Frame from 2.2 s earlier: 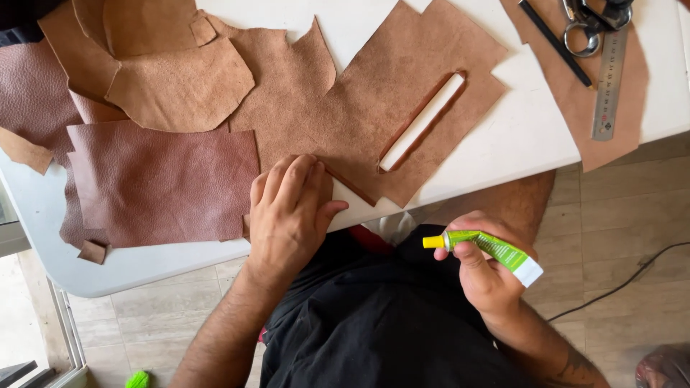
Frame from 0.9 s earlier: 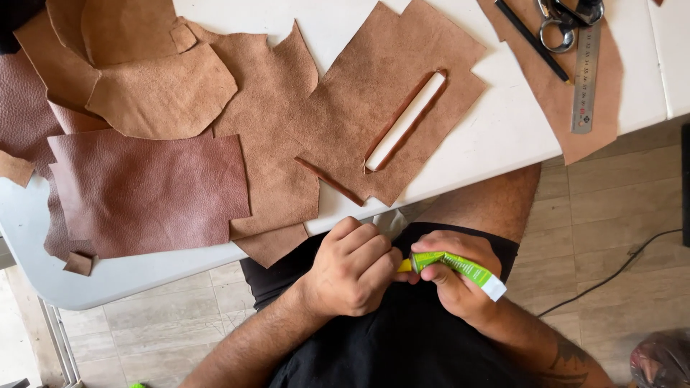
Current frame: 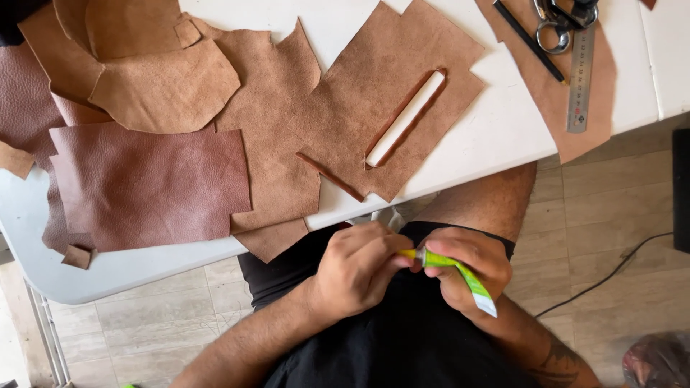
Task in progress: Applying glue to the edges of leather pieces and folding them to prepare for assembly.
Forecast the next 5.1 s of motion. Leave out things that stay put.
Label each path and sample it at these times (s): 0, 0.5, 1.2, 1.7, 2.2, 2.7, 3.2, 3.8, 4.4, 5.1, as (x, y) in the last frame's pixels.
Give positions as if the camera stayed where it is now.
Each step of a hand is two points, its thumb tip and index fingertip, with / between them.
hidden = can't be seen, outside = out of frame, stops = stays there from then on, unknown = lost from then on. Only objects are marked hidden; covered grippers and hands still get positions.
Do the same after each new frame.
green glue tube: (461, 272) (521, 195) (452, 162) (430, 183) (435, 175) (435, 173) (432, 169) (433, 170) (451, 153) (441, 174)
left hand: (405, 254)/(407, 250) (346, 140)/(365, 140) (402, 145)/(391, 139) (398, 163)/(386, 167) (401, 177)/(395, 172) (400, 178)/(392, 168) (395, 183)/(388, 155) (378, 158)/(382, 161) (377, 157)/(383, 162) (383, 152)/(382, 159)
right hand: (427, 268)/(433, 246) (486, 195)/(487, 173) (426, 163)/(427, 148) (405, 174)/(407, 161) (407, 166)/(410, 154) (402, 167)/(408, 154) (404, 162)/(410, 152) (402, 167)/(409, 157) (416, 146)/(420, 140) (412, 166)/(419, 152)

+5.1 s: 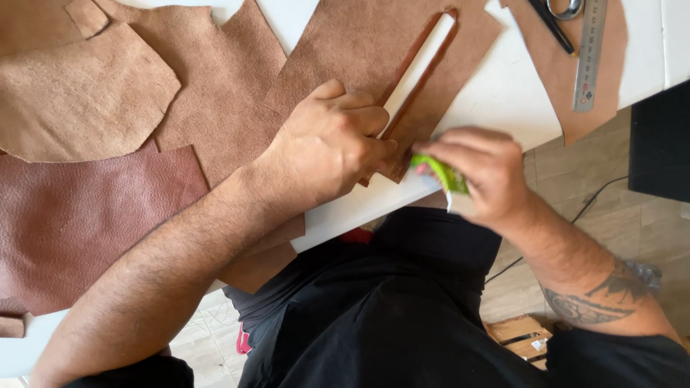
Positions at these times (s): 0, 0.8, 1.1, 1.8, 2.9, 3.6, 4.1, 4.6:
green glue tube: (444, 175) (446, 151) (458, 125) (524, 94) (517, 71) (512, 73) (464, 136) (454, 163)
left hand: (373, 152)/(373, 160) (386, 161)/(380, 153) (384, 162)/(387, 151) (404, 157)/(415, 148) (467, 78)/(474, 58) (464, 82)/(485, 55) (460, 81)/(476, 51) (459, 82)/(477, 50)
right hand: (410, 167)/(416, 149) (414, 144)/(421, 126) (425, 127)/(429, 115) (491, 88)/(484, 81) (494, 52)/(495, 57) (477, 72)/(480, 74) (442, 121)/(445, 112) (436, 151)/(437, 132)

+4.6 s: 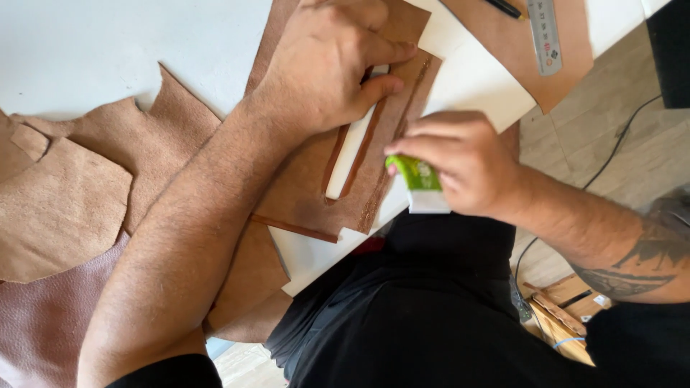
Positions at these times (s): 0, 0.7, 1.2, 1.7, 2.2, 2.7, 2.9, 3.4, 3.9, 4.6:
green glue tube: (417, 177) (453, 104) (456, 84) (470, 55) (485, 43) (473, 48) (465, 62) (459, 83) (435, 122) (460, 45)
right hand: (394, 171)/(393, 149) (418, 108)/(419, 100) (422, 85)/(428, 83) (438, 46)/(450, 48) (452, 38)/(455, 48) (439, 40)/(447, 42) (432, 53)/(440, 53) (426, 84)/(426, 83) (408, 114)/(409, 105) (425, 34)/(437, 39)

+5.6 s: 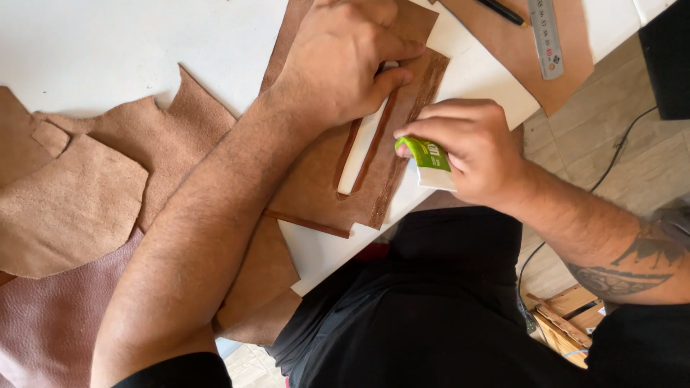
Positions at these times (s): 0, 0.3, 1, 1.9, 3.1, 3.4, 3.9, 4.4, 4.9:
green glue tube: (428, 157) (416, 181) (665, 227) (553, 126) (433, 118) (422, 151) (408, 198) (392, 262) (683, 288)
left hand: (409, 76)/(419, 50) (412, 71)/(418, 46) (394, 42)/(418, 12) (369, 234)/(361, 226) (356, 225)/(347, 213) (352, 225)/(346, 214) (348, 223)/(346, 213) (351, 224)/(347, 211) (331, 258)/(335, 234)
right hand: (399, 155)/(391, 153) (384, 180)/(382, 169) (625, 206)/(581, 193) (510, 116)/(517, 92) (411, 101)/(417, 103) (400, 130)/(405, 133) (383, 173)/(386, 174) (373, 249)/(369, 222) (624, 240)/(587, 213)

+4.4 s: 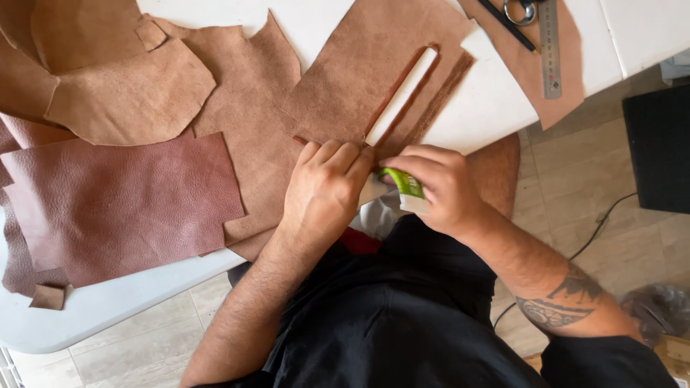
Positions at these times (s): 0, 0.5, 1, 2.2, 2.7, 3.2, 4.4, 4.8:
green glue tube: (405, 185) (627, 216) (561, 234) (683, 23) (669, 14) (669, 14) hidden hidden
yellow glue cap: hidden (357, 166) (457, 211) (617, 30) (625, 28) (625, 28) hidden hidden
brown leather panel with slot: (378, 78) (378, 78) (378, 78) (388, 76) (404, 64) (394, 62) (404, 82) (404, 83)
left hand: (373, 162)/(371, 155) (357, 172)/(367, 147) (450, 205)/(451, 199) (356, 88)/(353, 87) (391, 56)/(396, 53) (442, 147)/(461, 86) (453, 150)/(465, 108) (447, 127)/(462, 113)
right hand: (389, 180)/(388, 165) (590, 200)/(564, 177) (513, 217)/(486, 191) (645, 25)/(683, 17) (656, 41)/(684, 25) (467, 180)/(470, 158) (455, 186)/(464, 161) (456, 187)/(465, 163)

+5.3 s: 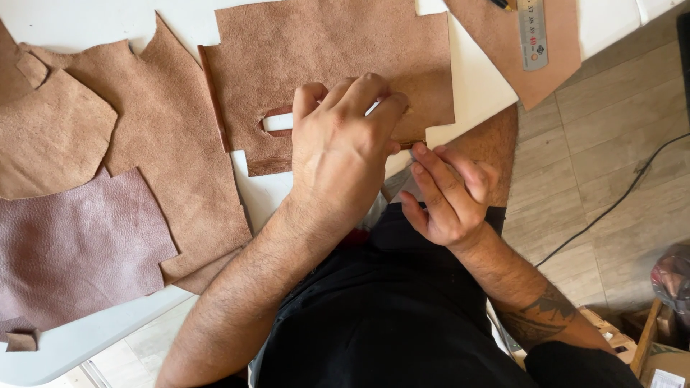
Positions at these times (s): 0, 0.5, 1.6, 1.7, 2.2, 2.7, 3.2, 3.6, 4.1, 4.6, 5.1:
left hand: (391, 130)/(399, 109) (383, 121)/(397, 111) (392, 195)/(396, 159) (393, 193)/(396, 160) (373, 207)/(370, 174) (376, 200)/(365, 163) (364, 193)/(364, 161) (360, 192)/(362, 160) (357, 207)/(349, 179) (348, 204)/(335, 171) (346, 195)/(337, 166)
right hand: (404, 196)/(413, 165) (400, 192)/(414, 161) (400, 196)/(415, 166) (400, 194)/(412, 167) (395, 193)/(408, 161) (393, 194)/(407, 161) (371, 198)/(376, 168) (370, 195)/(375, 167) (369, 194)/(375, 163) (368, 196)/(374, 165) (349, 203)/(354, 171)

